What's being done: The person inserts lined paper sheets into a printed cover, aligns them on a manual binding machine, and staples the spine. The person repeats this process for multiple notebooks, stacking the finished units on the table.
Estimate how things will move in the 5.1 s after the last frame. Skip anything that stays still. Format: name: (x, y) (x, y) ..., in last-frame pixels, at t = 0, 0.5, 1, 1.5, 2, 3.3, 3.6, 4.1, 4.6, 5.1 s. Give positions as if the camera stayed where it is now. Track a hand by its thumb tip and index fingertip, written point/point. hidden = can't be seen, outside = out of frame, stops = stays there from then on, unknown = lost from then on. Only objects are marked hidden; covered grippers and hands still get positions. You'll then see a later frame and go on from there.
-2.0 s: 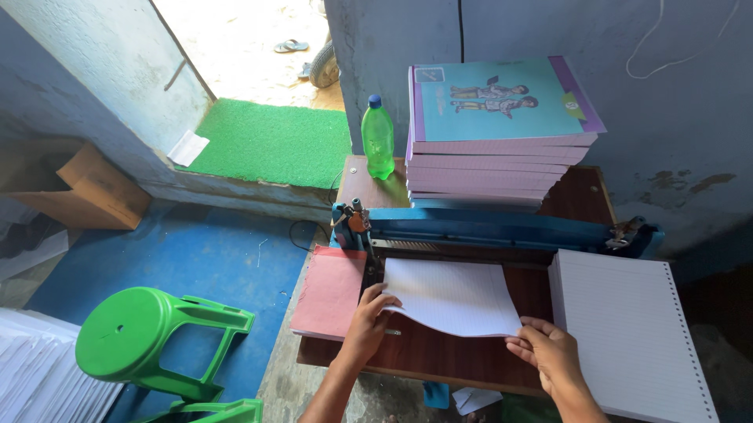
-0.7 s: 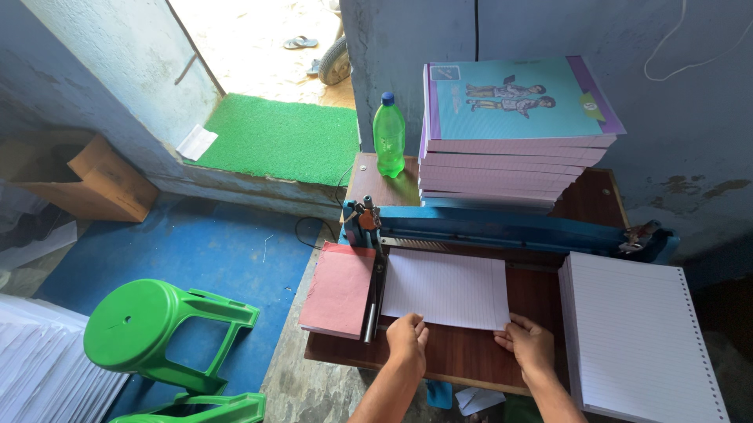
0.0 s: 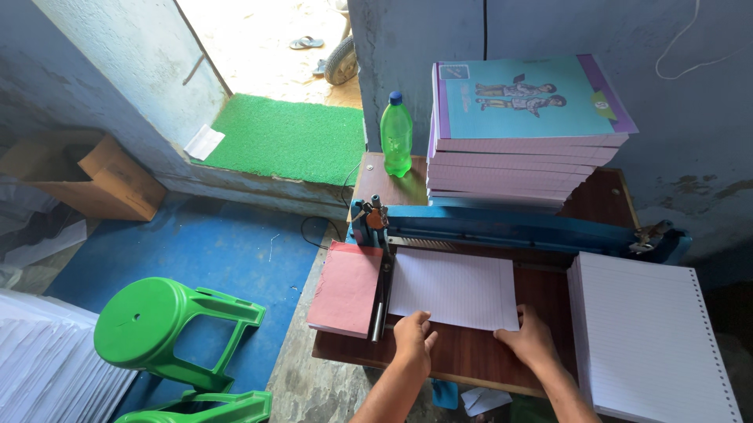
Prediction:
lined sheets with green back cover: (453, 290) (455, 289) (454, 289) (455, 289) (455, 290) (454, 293) (459, 293) (492, 268) (514, 273) (595, 325)
left hand: (426, 313)/(422, 313) (434, 319)/(425, 318) (436, 317)/(423, 317) (435, 311)/(427, 312) (436, 312)/(427, 315) (450, 346)/(448, 315) (444, 331)/(456, 309) (449, 282)/(460, 271) (466, 263)/(473, 258) (543, 306)/(537, 310)
right hand: (495, 332)/(515, 311) (493, 334)/(513, 303) (494, 333)/(515, 302) (495, 333)/(516, 302) (496, 334)/(518, 303) (512, 323)/(508, 326) (519, 322)/(518, 324) (531, 283)/(531, 272) (553, 284)/(550, 267) (637, 325)/(641, 311)

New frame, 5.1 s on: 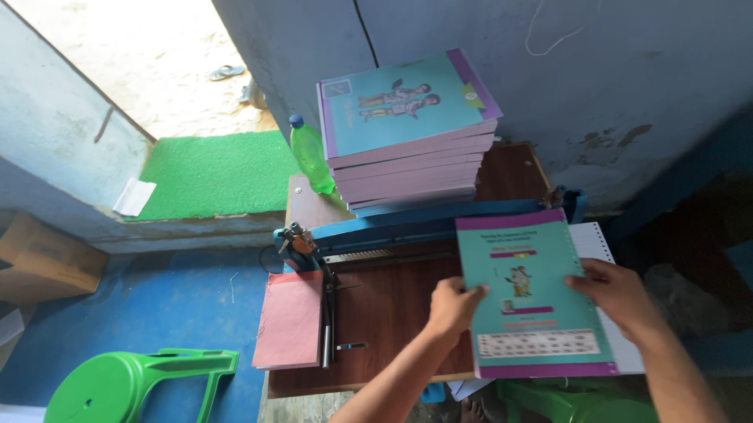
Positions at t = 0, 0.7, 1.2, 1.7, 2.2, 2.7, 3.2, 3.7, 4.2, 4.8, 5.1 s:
lined sheets with green back cover: (529, 293) (577, 301) (575, 297) (572, 296) (572, 296) (569, 286) stops
left hand: (483, 286)/(481, 290) (539, 297)/(521, 303) (538, 299)/(521, 306) (532, 301)/(499, 292) (558, 314)/(551, 305) (463, 237)/(459, 230) (371, 167)/(368, 163) (366, 168)/(363, 161) (370, 163)/(367, 157) (378, 160)/(374, 151) (391, 139)/(388, 124)
right hand: (569, 281)/(571, 266) (610, 289)/(621, 272) (609, 289)/(620, 274) (607, 288)/(619, 275) (609, 287)/(616, 283) (564, 191)/(571, 174) (435, 144)/(428, 124) (433, 139)/(429, 130) (434, 138)/(431, 133) (435, 136)/(433, 131) (428, 130)/(433, 123)

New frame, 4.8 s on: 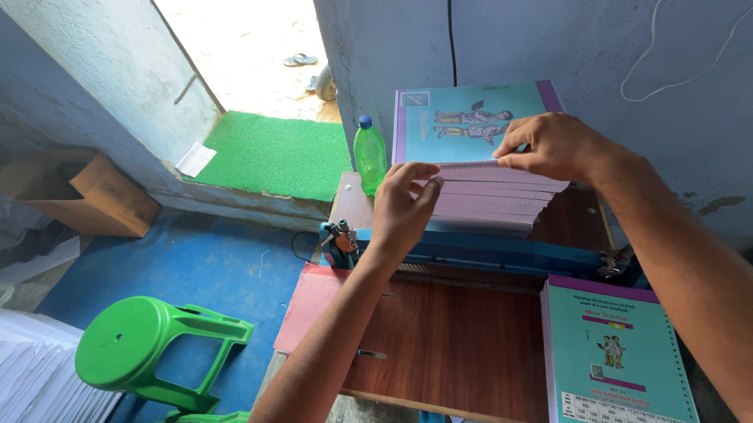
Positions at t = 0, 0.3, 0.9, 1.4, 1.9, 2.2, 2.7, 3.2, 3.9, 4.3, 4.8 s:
lined sheets with turquoise front cover: (478, 122) (481, 120) (480, 119) (480, 118) (479, 116) (477, 124) (483, 116) (498, 86) (474, 231) (461, 307) (457, 315)
left hand: (440, 179)/(437, 169) (458, 161)/(459, 145) (461, 157)/(462, 152) (465, 163)/(464, 146) (467, 149)/(467, 145) (455, 151)/(459, 147) (412, 151)/(417, 135) (395, 93)/(389, 91) (380, 219)/(372, 208) (403, 297)/(401, 291) (398, 306)/(389, 281)
right hand: (502, 165)/(501, 160) (498, 159)/(505, 153) (502, 160)/(500, 155) (502, 157)/(503, 154) (508, 167)/(508, 141) (545, 161)/(549, 142) (562, 119)/(557, 107) (607, 47)/(606, 41) (575, 225)/(579, 216) (524, 314)/(521, 304) (525, 323)/(523, 294)

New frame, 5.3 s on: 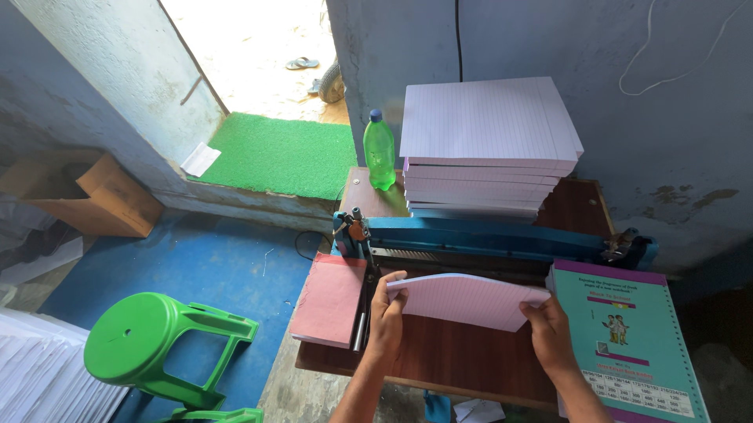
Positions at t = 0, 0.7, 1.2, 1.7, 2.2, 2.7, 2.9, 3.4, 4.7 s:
lined sheets with turquoise front cover: (466, 300) (466, 299) (466, 298) (464, 296) (464, 296) (466, 304) (466, 298) (457, 318) (448, 303)
left hand: (402, 291)/(405, 277) (402, 286)/(406, 284) (403, 287)/(408, 285) (400, 283)/(406, 282) (402, 284)/(407, 283) (401, 295)/(406, 290) (398, 290)/(404, 281) (393, 333)/(403, 321) (399, 331)/(386, 319)
right hand: (526, 305)/(522, 299) (528, 304)/(521, 300) (528, 303)/(522, 299) (525, 297)/(520, 295) (538, 299)/(531, 295) (540, 307)/(532, 304) (538, 305)/(534, 297) (523, 339)/(519, 334) (507, 326)/(513, 316)

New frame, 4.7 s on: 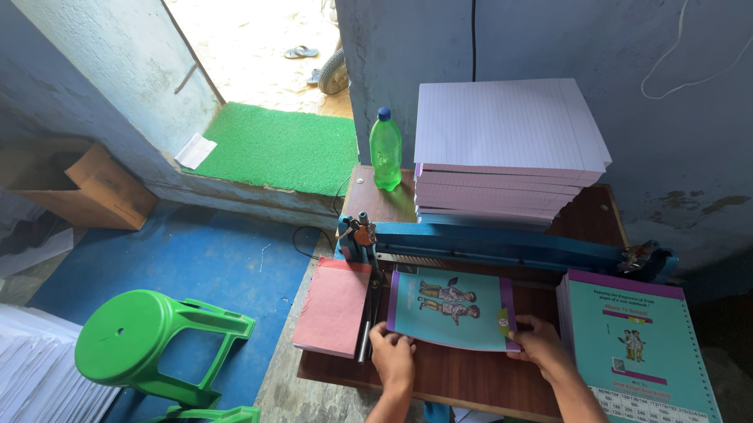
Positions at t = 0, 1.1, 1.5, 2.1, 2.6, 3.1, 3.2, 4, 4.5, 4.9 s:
left hand: (403, 336)/(388, 323) (402, 334)/(408, 335) stops
right hand: (512, 332)/(517, 322) (481, 353)/(488, 324) (485, 348)/(500, 316) (483, 348)/(500, 314) (484, 349)/(503, 316) (486, 348)/(504, 316) (485, 348)/(504, 315) (485, 347)/(505, 319) (483, 348)/(500, 317) (495, 324)/(496, 320)

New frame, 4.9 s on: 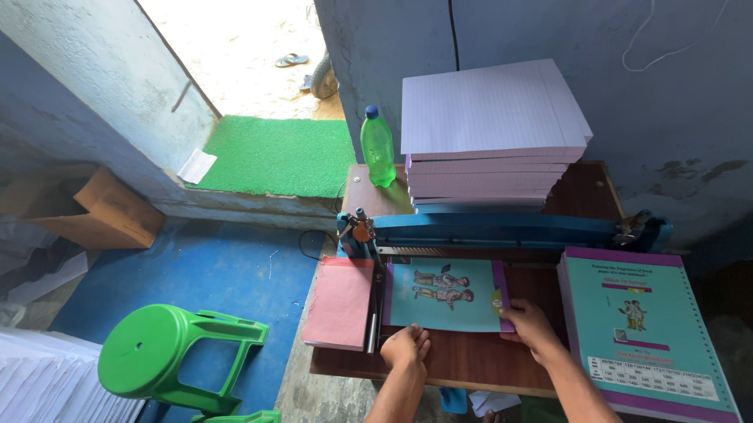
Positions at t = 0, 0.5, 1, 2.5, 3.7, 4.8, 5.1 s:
lined sheets with turquoise front cover: (446, 295) (446, 300) (448, 303) (527, 273) (632, 335) stops
left hand: (414, 325)/(417, 326) (422, 338)/(421, 337) (437, 348)/(448, 325) (477, 269)/(483, 266) (588, 323)/(577, 328) (585, 334)/(573, 331) (587, 337)/(575, 334)
right hand: (501, 307)/(503, 304) (502, 326)/(501, 326) (505, 331)/(507, 330) (582, 286)/(577, 277) (682, 339)/(696, 331) (675, 335)/(685, 333) (672, 332)/(686, 333)

